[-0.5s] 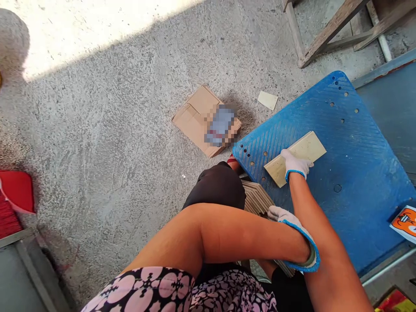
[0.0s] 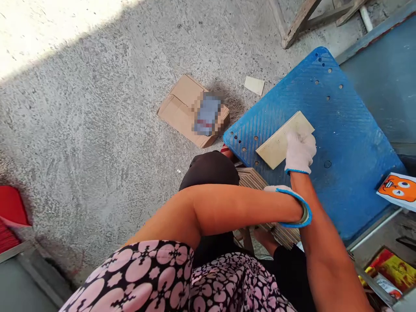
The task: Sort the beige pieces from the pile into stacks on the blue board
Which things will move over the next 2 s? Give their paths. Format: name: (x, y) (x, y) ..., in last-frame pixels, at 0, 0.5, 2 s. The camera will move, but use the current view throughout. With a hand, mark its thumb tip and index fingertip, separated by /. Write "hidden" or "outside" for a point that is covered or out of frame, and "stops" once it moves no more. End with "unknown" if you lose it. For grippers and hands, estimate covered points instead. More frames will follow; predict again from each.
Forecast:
right hand: (290, 134)/(297, 134) (252, 205)/(252, 201) (238, 202)/(237, 205)

